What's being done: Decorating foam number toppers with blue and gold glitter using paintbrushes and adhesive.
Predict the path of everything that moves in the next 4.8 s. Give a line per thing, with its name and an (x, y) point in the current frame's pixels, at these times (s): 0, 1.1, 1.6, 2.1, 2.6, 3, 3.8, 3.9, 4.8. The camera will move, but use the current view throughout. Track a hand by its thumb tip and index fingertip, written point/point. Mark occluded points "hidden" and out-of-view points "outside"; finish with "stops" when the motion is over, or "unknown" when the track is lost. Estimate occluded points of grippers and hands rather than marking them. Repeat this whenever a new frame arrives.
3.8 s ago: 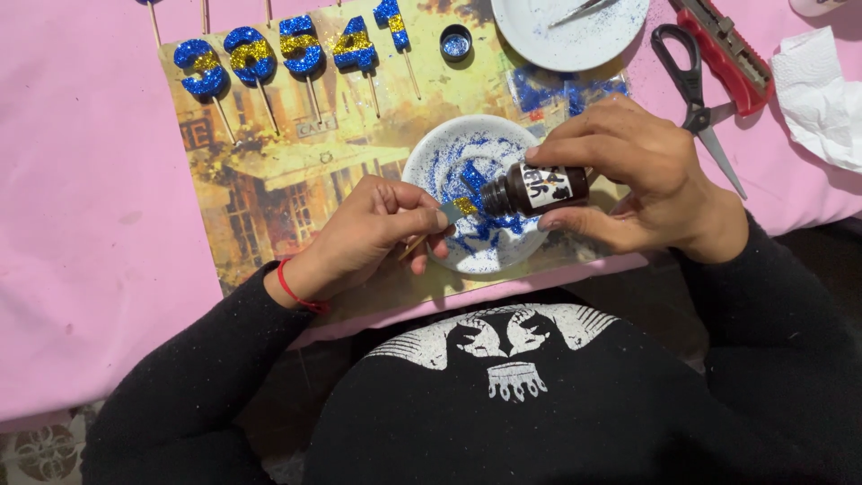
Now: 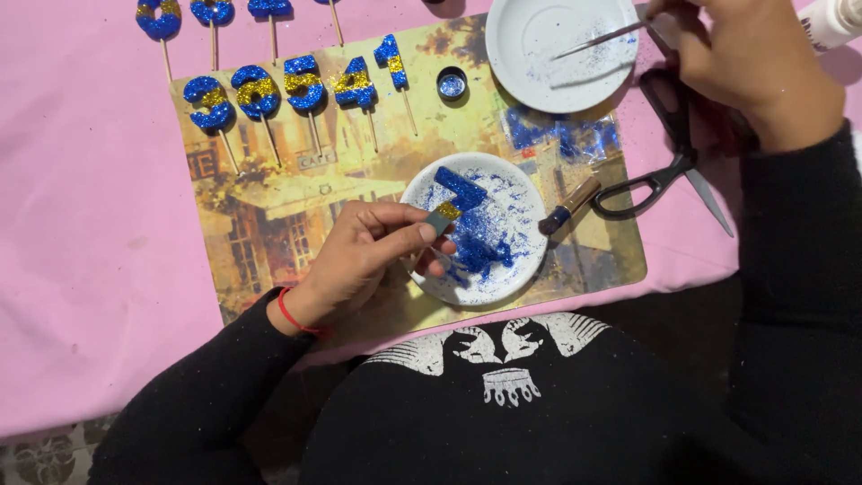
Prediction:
glittered number 7 topper on a stick: (448, 210) (461, 216) (460, 215) (461, 217) (460, 217) (460, 217) (470, 216) stops
long thin brown paintbrush: hidden (686, 240) (667, 251) (662, 237) (648, 236) (648, 236) (580, 287) (578, 291) (596, 275)
left hand: (433, 236)/(448, 230) (437, 241)/(436, 218) (434, 239)/(434, 216) (437, 241)/(436, 220) (437, 240)/(437, 221) (436, 235)/(434, 226) (459, 246)/(439, 255) stops

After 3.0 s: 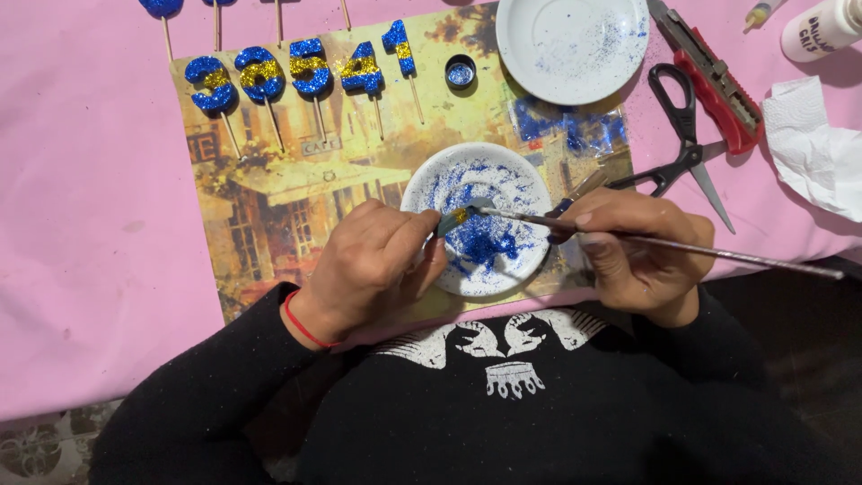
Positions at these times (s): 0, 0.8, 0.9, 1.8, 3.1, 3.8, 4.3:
long thin brown paintbrush: (660, 242) (588, 294) (585, 297) (603, 280) (592, 286) (650, 80) (656, 58)
left hand: (435, 232)/(433, 222) (459, 244)/(438, 254) (461, 244)/(438, 254) (461, 242)/(436, 254) (458, 232)/(430, 243) (451, 231)/(425, 240) (451, 228)/(427, 240)
right hand: (594, 236)/(595, 214) (545, 293)/(544, 260) (542, 287)/(541, 261) (559, 262)/(565, 244) (545, 276)/(548, 250) (609, 74)/(609, 68) (623, 47)/(624, 48)

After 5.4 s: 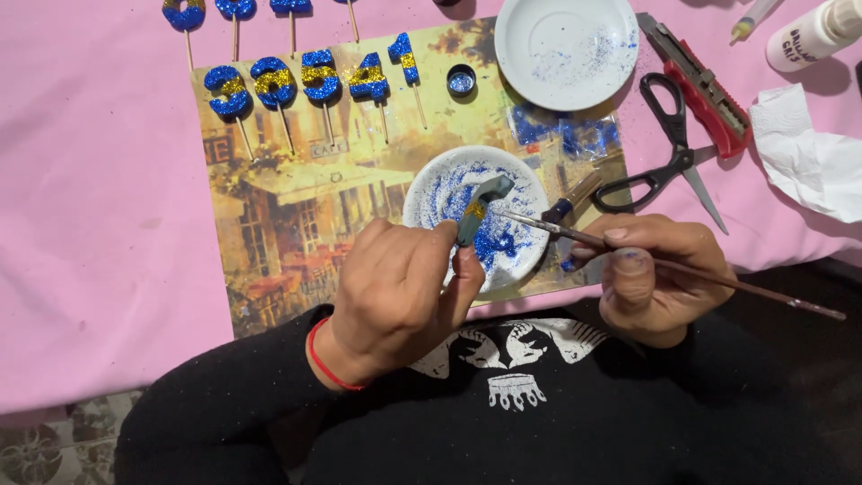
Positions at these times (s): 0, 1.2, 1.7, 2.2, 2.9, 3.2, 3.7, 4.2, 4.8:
long thin brown paintbrush: (667, 264) (650, 257) (646, 257) (599, 300) (588, 298) (596, 299) (695, 213) (697, 238) (665, 253)
left hand: (465, 245)/(456, 228) (468, 248)/(457, 230) (465, 248)/(454, 231) (465, 244)/(448, 248) (464, 241)/(448, 244) (463, 242)/(447, 246) (446, 224)/(446, 221) (441, 222)/(444, 206) (435, 218)/(440, 202)
right hand: (626, 241)/(618, 231) (608, 240)/(602, 226) (606, 244)/(599, 225) (558, 289)/(559, 263) (545, 295)/(551, 263) (551, 293)/(560, 258) (679, 208)/(676, 191) (647, 224)/(643, 208) (611, 242)/(604, 223)

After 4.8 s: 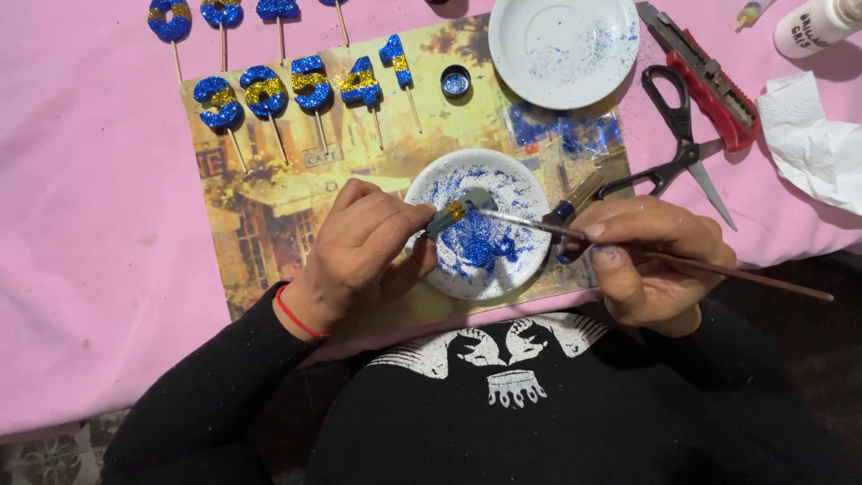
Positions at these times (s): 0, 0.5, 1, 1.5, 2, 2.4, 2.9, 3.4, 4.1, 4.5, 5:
glittered number 7 topper on a stick: (457, 212) (456, 227) (461, 231) (454, 219) (440, 209) (447, 228) (443, 220) (439, 219) (435, 225) (439, 220) (441, 218)
long thin brown paintbrush: (655, 255) (660, 239) (664, 241) (658, 55) (698, 30) (680, 253) (620, 263) (572, 291) (555, 274) (704, 51) (701, 30)
left hand: (425, 228)/(429, 213) (427, 244)/(437, 227) (441, 247)/(447, 229) (436, 235)/(443, 220) (425, 224)/(430, 202) (435, 244)/(432, 214) (433, 233)/(427, 212) (431, 228)/(427, 214) (432, 235)/(429, 218) (434, 237)/(423, 213) (428, 235)/(419, 213)
right hand: (599, 246)/(593, 226) (618, 234)/(616, 218) (625, 229)/(620, 212) (614, 53)/(611, 48) (692, 14)/(683, 34) (645, 245)/(640, 225) (582, 257)/(580, 238) (543, 282)/(547, 277) (526, 270)/(530, 274) (684, 32)/(683, 43) (651, 25)/(649, 32)

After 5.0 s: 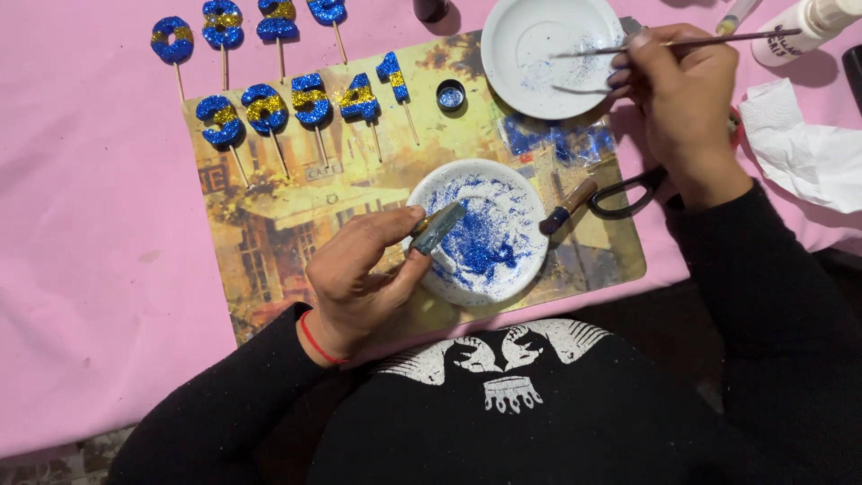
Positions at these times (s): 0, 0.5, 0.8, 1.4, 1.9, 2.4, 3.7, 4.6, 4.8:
glittered number 7 topper on a stick: (434, 228) (439, 226) (440, 227) (440, 226) (439, 223) (437, 223) (431, 220) (449, 245) (442, 236)
long thin brown paintbrush: (677, 44) (672, 154) (622, 274) (603, 284) (591, 298) (574, 311) (639, 257) (624, 255) (700, 161)
left hand: (422, 245)/(413, 223) (425, 241)/(417, 225) (430, 240)/(419, 220) (428, 240)/(417, 220) (422, 231)/(422, 220) (425, 229)/(423, 220) (440, 256)/(438, 237) (432, 280)/(454, 277) (431, 275)/(450, 267)
right hand: (630, 40)/(629, 47) (651, 123)/(638, 129) (580, 260)/(577, 245) (562, 269)/(566, 258) (546, 282)/(551, 279) (529, 296)/(532, 293) (617, 253)/(620, 235) (588, 256)/(594, 235) (662, 133)/(656, 141)

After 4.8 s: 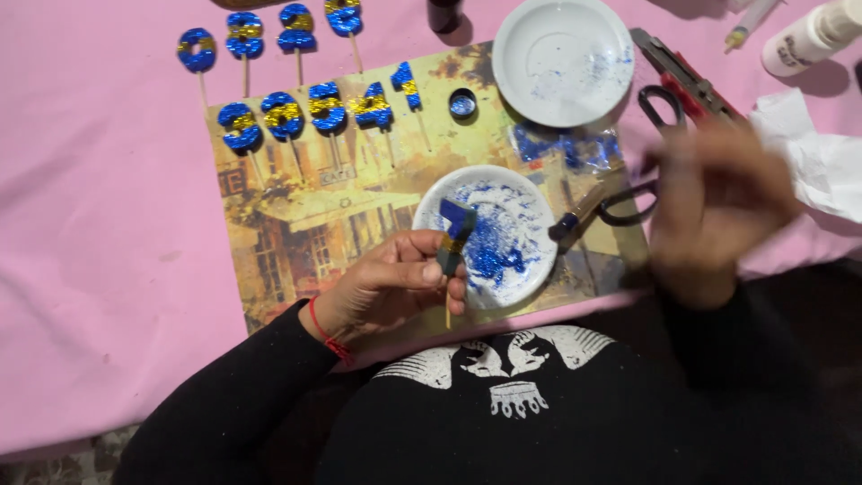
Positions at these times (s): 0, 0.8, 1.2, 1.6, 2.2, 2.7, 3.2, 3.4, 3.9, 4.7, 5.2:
glittered number 7 topper on a stick: (453, 241) (462, 231) (469, 229) (465, 225) (468, 228) (468, 228) (467, 229) (467, 228) (470, 236) (465, 247) (465, 252)
long thin brown paintbrush: (714, 172) (686, 55) (654, 283) (597, 279) (592, 284) (608, 279) (620, 264) (622, 262) (625, 212) (645, 193) (611, 214)
left hand: (440, 279)/(459, 272) (447, 256)/(466, 259) (450, 259)/(471, 259) (446, 252)/(470, 259) (448, 257)/(472, 261) (449, 256)/(472, 261) (449, 257)/(470, 263) (449, 257)/(472, 261) (453, 267)/(469, 269) (450, 267)/(460, 266) (448, 263)/(465, 259)
right hand: (676, 144)/(668, 152) (641, 55)/(642, 60) (595, 258)/(597, 251) (554, 275)/(562, 256) (551, 280)/(554, 262) (560, 273)/(567, 255) (569, 257)/(576, 245) (569, 249)/(576, 240) (588, 206)/(590, 201) (628, 180)/(610, 189) (590, 213)/(578, 214)

